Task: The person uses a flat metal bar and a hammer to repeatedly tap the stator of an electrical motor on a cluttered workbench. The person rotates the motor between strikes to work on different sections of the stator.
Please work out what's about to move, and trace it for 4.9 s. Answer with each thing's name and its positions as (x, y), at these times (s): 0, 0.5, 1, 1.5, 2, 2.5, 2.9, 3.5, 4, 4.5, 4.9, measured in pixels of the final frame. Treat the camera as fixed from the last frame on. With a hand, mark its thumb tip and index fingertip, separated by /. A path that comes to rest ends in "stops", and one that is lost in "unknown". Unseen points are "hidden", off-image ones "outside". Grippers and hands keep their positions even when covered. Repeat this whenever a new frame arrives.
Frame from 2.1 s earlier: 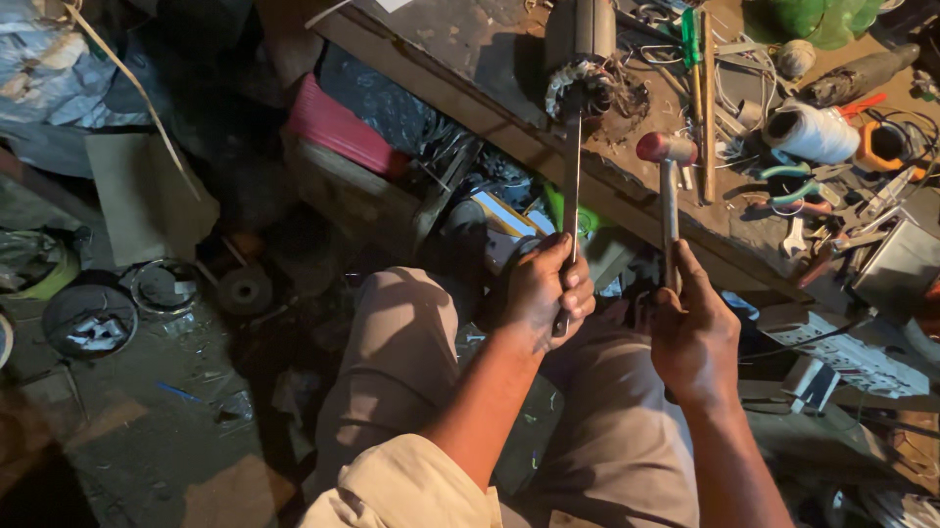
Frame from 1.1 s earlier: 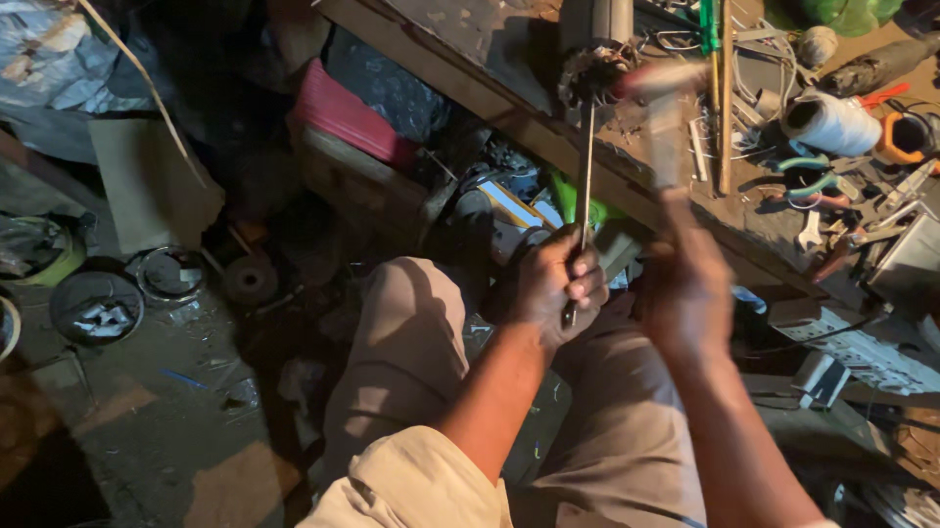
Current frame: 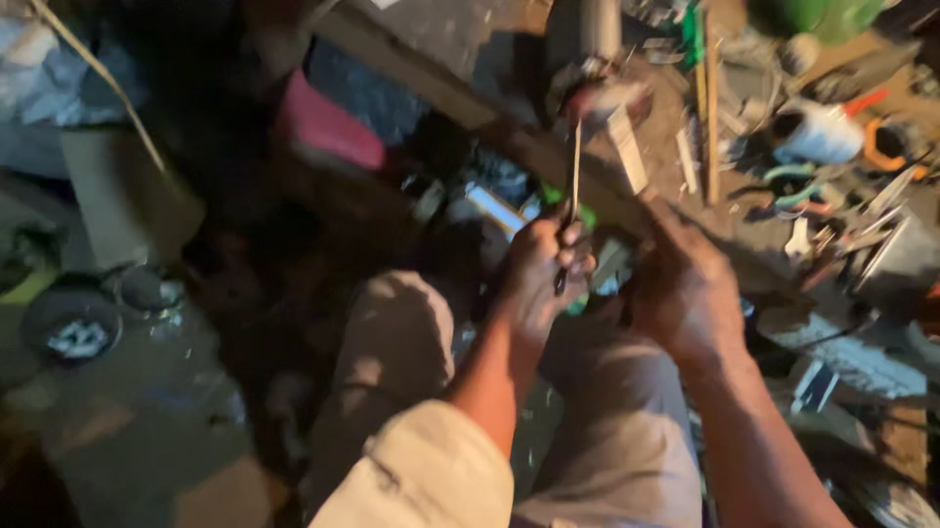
flat metal bar: (573, 191) (562, 176) (567, 196) (611, 379) (624, 396) (628, 393) (623, 392) (619, 390) (587, 318) (573, 231) (577, 224)
small hammer with red-tipped head: (639, 185) (616, 192) (623, 211) (648, 348) (614, 351) (608, 345) (610, 344) (608, 344) (665, 327) (641, 329) (644, 311)
cylindrical motor stator: (585, 41) (585, 41) (585, 41) (585, 41) (585, 41) (602, 72) (572, 62) (575, 54) stops
left hand: (566, 188)/(563, 222) (562, 175)/(568, 195) (564, 210)/(562, 247) (598, 418)/(608, 428) (572, 147)/(551, 91) (569, 67)/(580, 26) (548, 81)/(552, 20) (609, 211)/(575, 199) (582, 355)/(577, 370) (575, 249)/(576, 264) (579, 232)/(583, 254)
right hand: (638, 248)/(633, 188) (625, 262)/(624, 196) (630, 269)/(631, 213) (637, 366)/(623, 354) (623, 372)/(590, 379) (617, 374)/(584, 385) (617, 372)/(582, 384) (615, 370)/(586, 377) (654, 367)/(661, 324) (626, 373)/(642, 325) (632, 358)/(647, 309)

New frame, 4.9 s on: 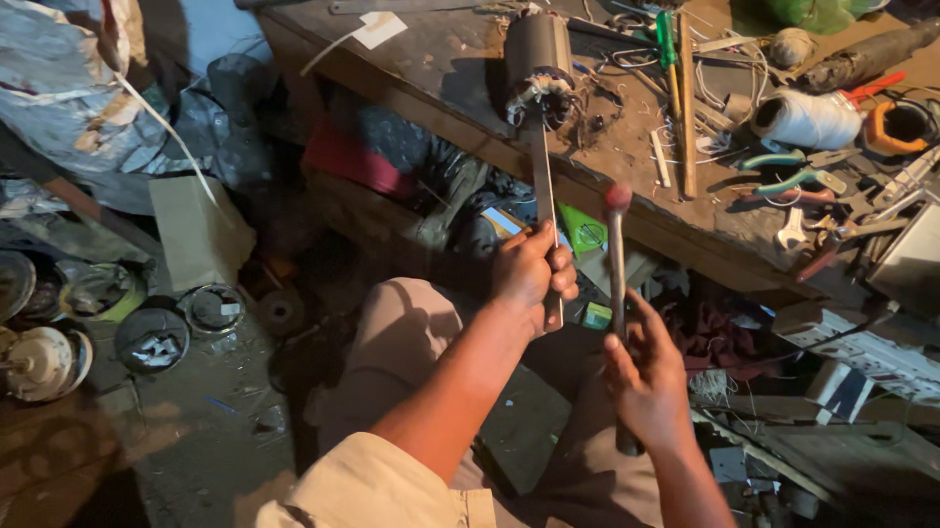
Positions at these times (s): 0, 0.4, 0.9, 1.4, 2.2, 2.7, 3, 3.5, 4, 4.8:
flat metal bar: (545, 213) (550, 214) (548, 202) (543, 198) (543, 187) (557, 207) (559, 204) (554, 210) (543, 188) (536, 189)
small hammer with red-tipped head: (618, 293) (584, 215) (632, 174) (599, 199) (587, 208) (643, 249) (639, 246) (593, 213) (608, 157) (579, 196)
left hand: (549, 221)/(553, 241) (546, 219)/(551, 238) (540, 215)/(542, 230) (538, 192)/(544, 204) (539, 176)/(543, 197) (560, 215)/(565, 234) (559, 211)/(563, 229) (547, 215)/(552, 233) (536, 208)/(541, 225) (534, 177)/(539, 192)
right hand: (607, 339)/(624, 292) (598, 267)/(593, 203) (624, 245)/(646, 186) (600, 249)/(600, 192) (601, 265)/(593, 204) (639, 298)/(655, 250) (636, 296)/(653, 246) (603, 272)/(600, 207) (601, 236)/(613, 174) (591, 252)/(581, 194)

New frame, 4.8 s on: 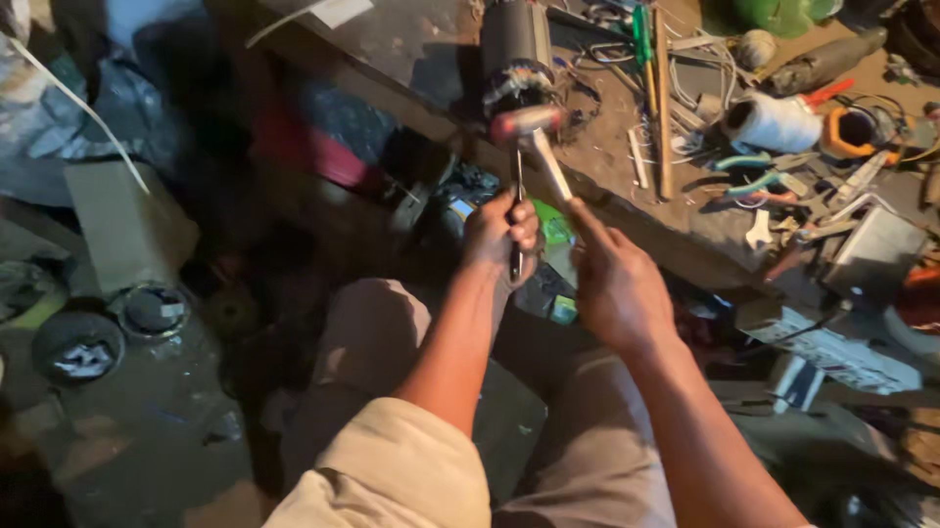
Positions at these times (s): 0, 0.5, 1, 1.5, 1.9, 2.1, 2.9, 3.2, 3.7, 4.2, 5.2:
flat metal bar: (517, 188) (545, 215) (536, 203) (530, 200) (523, 193) (525, 182) (524, 168) (516, 253) (437, 292) (462, 262) (572, 385)
small hammer with red-tipped head: (568, 199) (615, 235) (632, 252) (575, 192) (569, 171) (565, 164) (565, 183) (610, 263) (512, 370) (526, 377) (543, 346)
left hand: (515, 176)/(521, 191) (543, 243)/(548, 261) (538, 211)/(538, 232) (524, 208)/(528, 223) (516, 196)/(522, 218) (516, 191)/(520, 205) (517, 170)/(519, 201) (522, 277)/(524, 306) (458, 309)/(475, 316) (484, 305)/(470, 306) (556, 109)/(553, 101)
right hand: (580, 256)/(571, 198) (618, 293)/(632, 241) (629, 304)/(643, 253) (592, 257)/(576, 188) (583, 230)/(573, 170) (574, 218)/(567, 172) (585, 252)/(569, 185) (612, 327)/(626, 272) (528, 432)/(527, 378) (542, 438)/(550, 387) (556, 364)/(528, 380)

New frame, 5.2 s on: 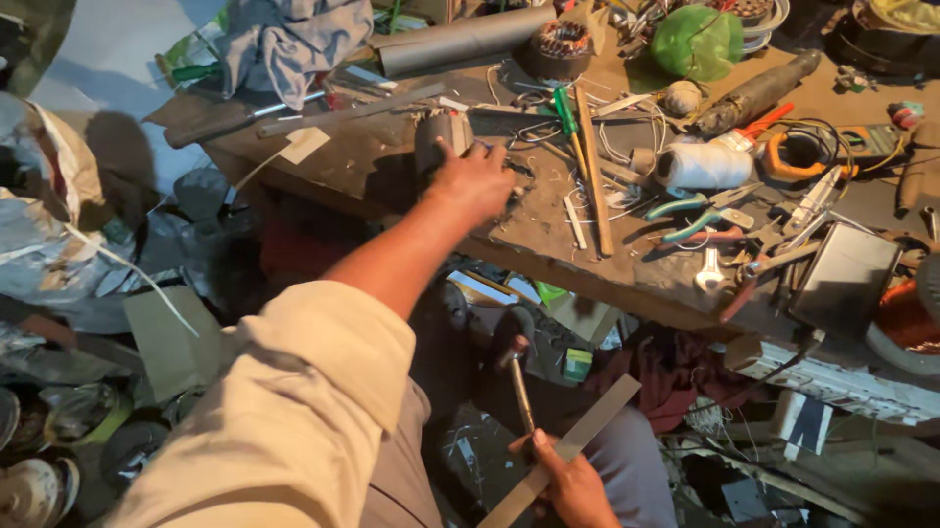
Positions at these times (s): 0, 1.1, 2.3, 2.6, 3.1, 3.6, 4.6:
flat metal bar: (558, 455) (548, 457) (546, 460) (546, 465) (555, 460) (544, 421) (478, 284)
small hammer with red-tipped head: (526, 414) (526, 406) (530, 406) (533, 406) (534, 394) (556, 347) (578, 338)
cylindrical motor stator: (445, 147) (466, 151) (463, 151) (468, 150) (456, 139) stops
left hand: (500, 187)/(500, 179) (485, 169)/(473, 129) (457, 174)/(449, 128) (448, 198)/(455, 135) (511, 395)/(488, 389) (550, 485)/(543, 449) (482, 293)/(492, 311)
right hand: (538, 433)/(515, 451) (538, 427)/(515, 447) (537, 430)/(519, 446) (539, 428)/(520, 446) (544, 428)/(521, 431) (534, 383)/(536, 345) (561, 390)/(589, 334)

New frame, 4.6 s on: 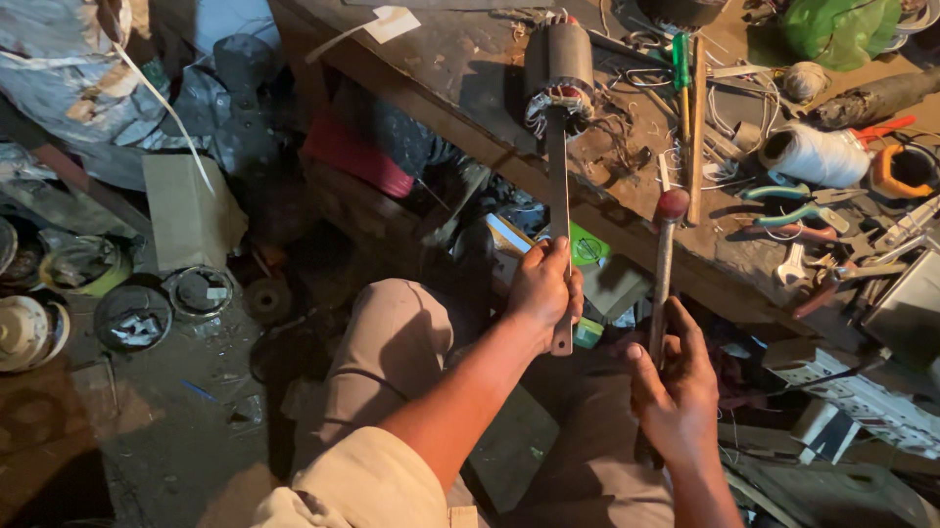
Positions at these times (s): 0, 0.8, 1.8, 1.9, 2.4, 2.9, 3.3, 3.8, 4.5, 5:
flat metal bar: (560, 227) (570, 205) (553, 212) (555, 210) (555, 198) (557, 185) (561, 232) (564, 219) (565, 203) (549, 228)
small hammer with red-tipped head: (661, 302) (646, 276) (636, 182) (592, 208) (629, 169) (620, 175) (651, 252) (667, 259) (639, 177) (602, 228)
left hand: (562, 237)/(567, 258) (574, 204)/(579, 227) (551, 219)/(553, 240) (555, 214)/(556, 234) (545, 195)/(553, 215) (549, 185)/(554, 206) (556, 240)/(557, 263) (560, 216)/(565, 238) (559, 184)/(566, 223) (544, 222)/(550, 249)
right hand: (633, 349)/(670, 301) (633, 346)/(657, 277) (636, 251)/(648, 180) (610, 279)/(602, 211) (629, 244)/(640, 179) (620, 249)/(621, 185) (646, 309)/(664, 255) (659, 313)/(683, 256) (637, 248)/(624, 179) (613, 281)/(606, 216)

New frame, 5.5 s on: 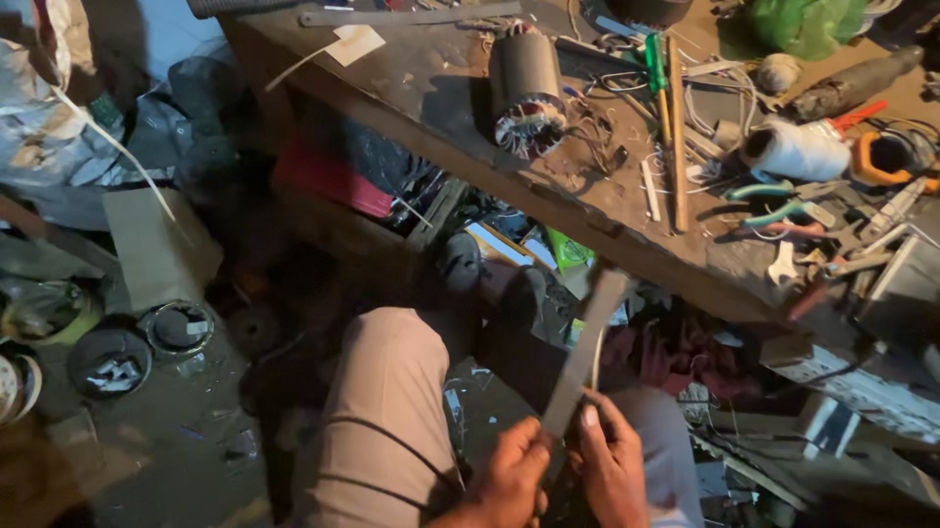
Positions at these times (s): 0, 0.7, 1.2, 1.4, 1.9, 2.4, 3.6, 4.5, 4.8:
flat metal bar: (567, 393) (568, 419) (561, 439) (552, 439) (555, 422) (558, 418) (529, 255) (534, 247) (533, 249)
small hammer with red-tipped head: (595, 375) (538, 407) (526, 427) (517, 422) (529, 405) (536, 395) (616, 379) (607, 343) (573, 260)
cylindrical motor stator: (527, 91) (527, 91) (544, 106) (543, 120) (544, 112) (545, 99) stops
left hand: (549, 448)/(561, 453) (491, 218)/(481, 194) (532, 172)/(514, 90) (518, 182)/(526, 91) (515, 138)/(540, 80) (529, 192)/(524, 160) (531, 286)/(538, 308) (541, 270)/(546, 292) (537, 273)/(537, 293)
right hand: (589, 412)/(571, 393) (554, 432)/(540, 451) (543, 457)/(532, 465) (532, 461)/(522, 465) (538, 436)/(525, 443) (545, 426)/(531, 441) (592, 427)/(620, 373) (597, 410)/(621, 341) (591, 327)/(587, 260)

